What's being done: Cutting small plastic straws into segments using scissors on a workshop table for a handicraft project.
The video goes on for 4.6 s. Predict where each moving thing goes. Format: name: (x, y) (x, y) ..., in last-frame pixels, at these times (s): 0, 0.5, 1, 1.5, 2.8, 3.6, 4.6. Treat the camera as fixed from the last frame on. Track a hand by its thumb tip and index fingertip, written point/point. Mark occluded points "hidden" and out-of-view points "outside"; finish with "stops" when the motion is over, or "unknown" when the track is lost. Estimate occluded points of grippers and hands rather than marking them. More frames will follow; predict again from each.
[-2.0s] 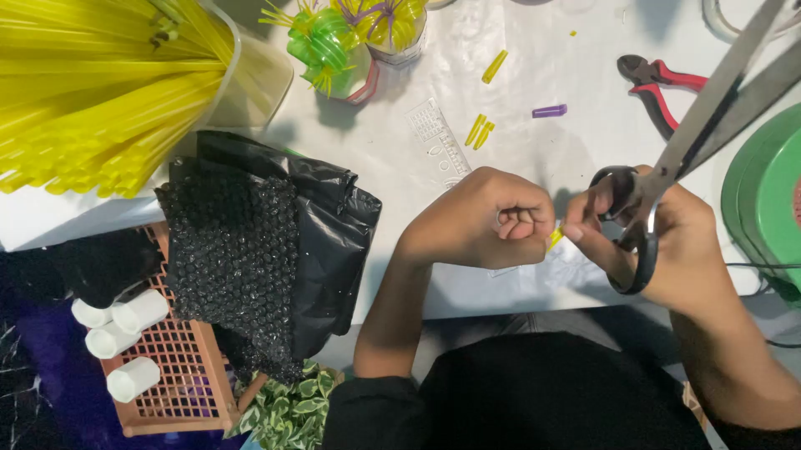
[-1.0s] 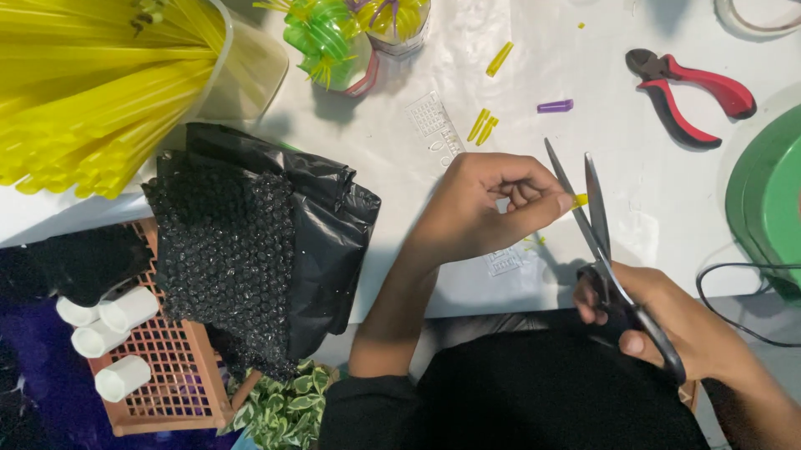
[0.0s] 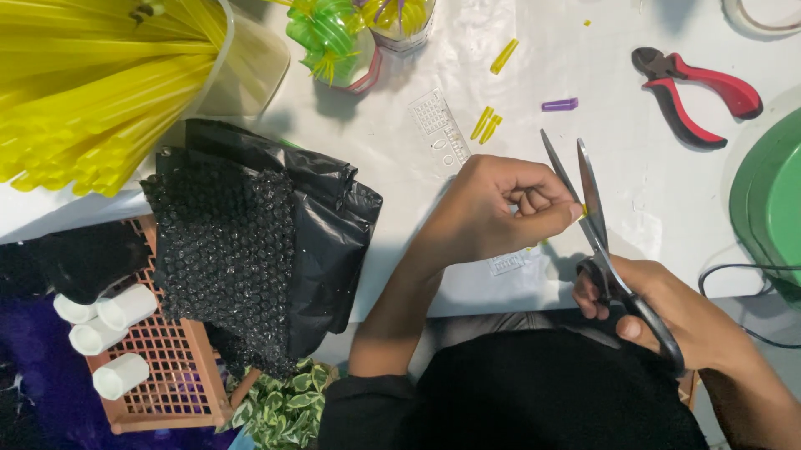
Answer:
black-handled scissors: (601, 252) (599, 251) (599, 253) (692, 222) (583, 218) (637, 199) (661, 207)
short yellow straw segment: (583, 210) (581, 210) (581, 211) (592, 180) (538, 126) (491, 117) hidden
left hand: (574, 211)/(567, 224) (574, 210)/(561, 223) (573, 209)/(565, 223) (579, 195)/(579, 193) (510, 153)/(529, 147) (478, 130)/(477, 143) (507, 55)/(505, 62)
right hand: (626, 320)/(591, 311) (619, 309)/(596, 310) (619, 308)/(593, 311) (622, 305)/(632, 270) (558, 251)/(583, 240) (580, 247)/(616, 237) (597, 256)/(632, 241)

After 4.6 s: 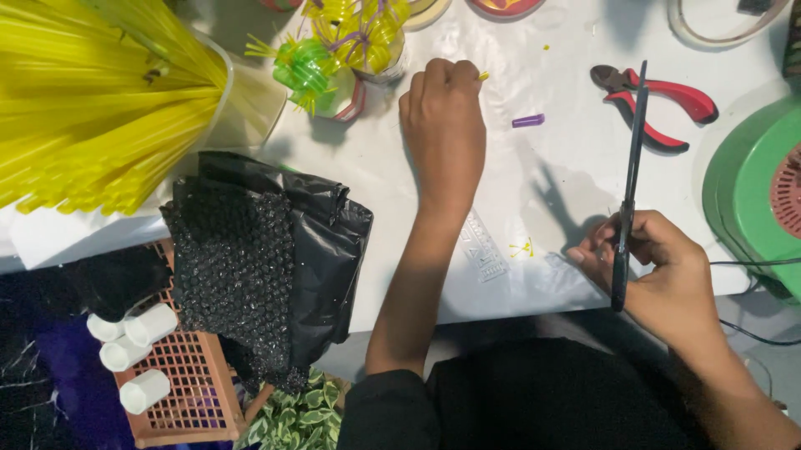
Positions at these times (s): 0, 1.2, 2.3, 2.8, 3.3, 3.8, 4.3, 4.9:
black-handled scissors: (627, 210) (690, 182) (669, 195) (583, 266) stops
short yellow straw segment: (482, 77) (578, 198) (550, 177) (571, 194) (569, 201) stops
left hand: (474, 82)/(473, 88) (570, 215)/(566, 209) (536, 192)/(543, 194) (561, 206)/(563, 212) (560, 215)/(561, 224) (559, 211)/(558, 228) (556, 212)/(559, 221) (555, 217)/(556, 226)
right hand: (573, 259)/(604, 244) (575, 213)/(620, 199) (577, 251)/(610, 217) (592, 332)/(549, 303) (587, 333)/(548, 297) (577, 317)/(544, 291) (573, 306)/(535, 279) (583, 303)/(569, 307)

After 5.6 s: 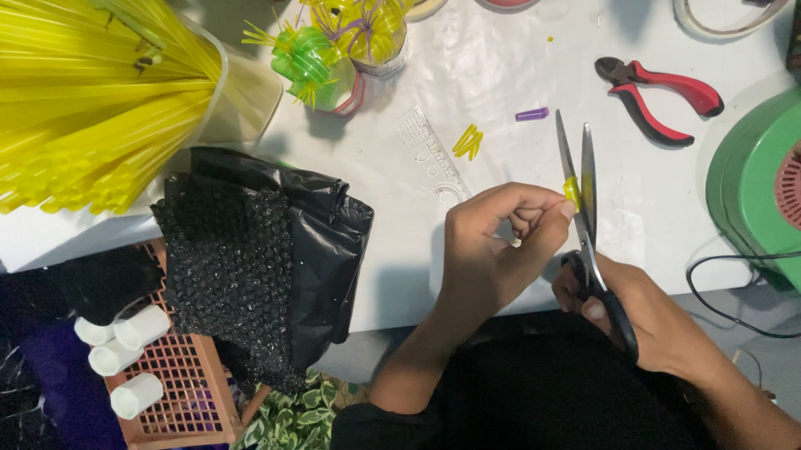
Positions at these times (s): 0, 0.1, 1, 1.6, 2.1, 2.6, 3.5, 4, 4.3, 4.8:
short yellow straw segment: (572, 193) (573, 193) (578, 190) (575, 196) (575, 197) (571, 199) (564, 207) (562, 208) (561, 209) (562, 200)
left hand: (563, 210)/(566, 218) (563, 209)/(563, 223) (565, 191)/(566, 201) (560, 191)/(563, 210) (561, 193)/(560, 208) (558, 195)/(560, 209) (555, 201)/(553, 219) (555, 200)/(550, 218) (555, 200)/(547, 221) (551, 190)/(543, 212)
right hand: (591, 300)/(571, 304) (593, 298)/(574, 304) (594, 297)/(576, 300) (596, 300)/(577, 302) (594, 299)/(576, 301) (594, 298)/(580, 305) (590, 303)/(585, 309) (589, 302)/(589, 311) (592, 306)/(590, 309) (616, 324)/(575, 307)

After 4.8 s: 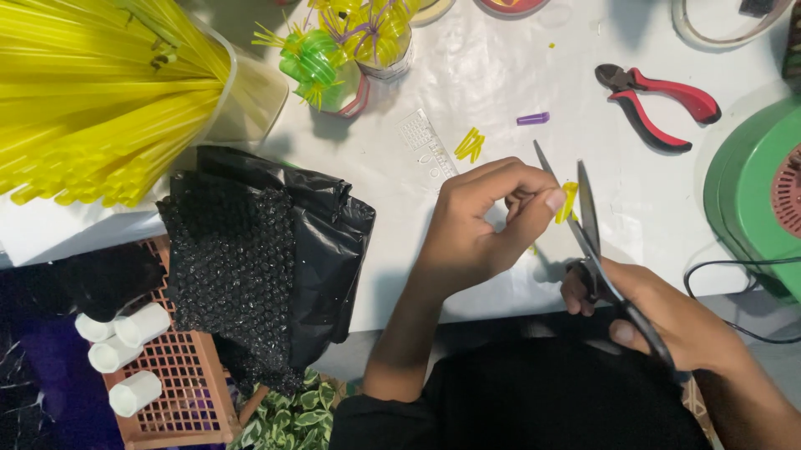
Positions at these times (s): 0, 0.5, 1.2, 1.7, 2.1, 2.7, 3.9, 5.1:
black-handled scissors: (593, 260) (608, 232) (662, 177) (616, 234) (586, 258) (579, 253) stops
short yellow straw segment: (566, 202) (555, 204) (565, 217) (551, 193) (558, 199) (560, 206) stops
left hand: (556, 192)/(547, 215) (550, 198)/(534, 206) (563, 230)/(545, 227) (537, 193)/(526, 208) (548, 201)/(534, 215) (550, 208)/(546, 220) stops
right hand: (618, 326)/(577, 310) (626, 293)/(587, 280) (573, 212)/(605, 202) (621, 302)/(589, 275) (608, 324)/(581, 312) (605, 319)/(572, 306) (596, 308)/(570, 305) (591, 303)/(571, 305)

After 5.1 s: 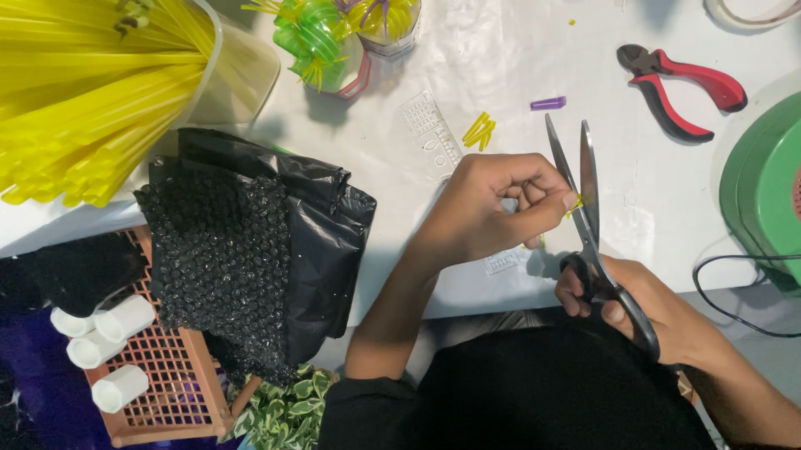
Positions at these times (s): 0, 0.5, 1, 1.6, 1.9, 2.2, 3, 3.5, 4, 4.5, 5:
black-handled scissors: (591, 251) (620, 244) (699, 206) (682, 218) (671, 207) (674, 206) (650, 210) (654, 211) (663, 211) (650, 208) (660, 212)
short yellow straw segment: (576, 201) (584, 179) (542, 122) (481, 113) (476, 110) (470, 114) stops
bunch of yellow straw trimmings: (538, 241) (538, 241) (538, 241) (538, 241) (538, 241) (538, 241) hidden hidden (547, 248) (471, 260) hidden
left hand: (568, 204)/(559, 216) (568, 182)/(563, 195) (522, 136)/(529, 132) (469, 118)/(473, 124) (462, 117)/(468, 117) (456, 113)/(461, 91) (552, 259)/(550, 221) (564, 250)/(552, 258) (533, 253)/(541, 245) (462, 268)/(466, 259) (352, 368)/(352, 375)
right hand: (608, 304)/(580, 302) (646, 334)/(582, 294) (643, 284)/(636, 252) (635, 291)/(637, 261) (633, 267)/(625, 239) (645, 249)/(639, 229) (644, 244)/(667, 233) (650, 249)/(668, 237) (645, 246)/(673, 231) (625, 241)/(652, 228) (636, 240)/(654, 235)

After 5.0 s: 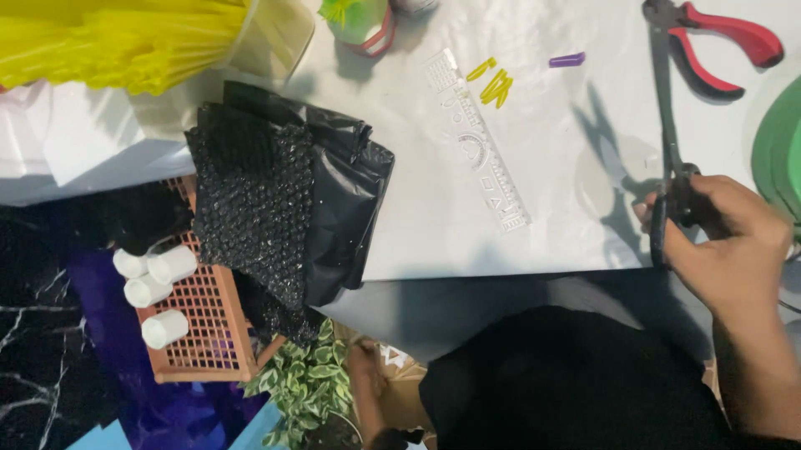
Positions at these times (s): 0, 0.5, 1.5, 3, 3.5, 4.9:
black-handled scissors: (673, 172) (670, 174) (705, 182) (701, 185) (700, 186) (689, 183)
left hand: (371, 344)/(371, 351) (390, 360)/(386, 363) outside (515, 255)/(508, 257) (573, 104)/(574, 96) (365, 330)/(373, 337)
right hand: (647, 202)/(666, 196) (639, 199)/(660, 196) (670, 222)/(645, 198) (660, 219)/(646, 196) (658, 218)/(646, 195) (642, 212)/(640, 191)

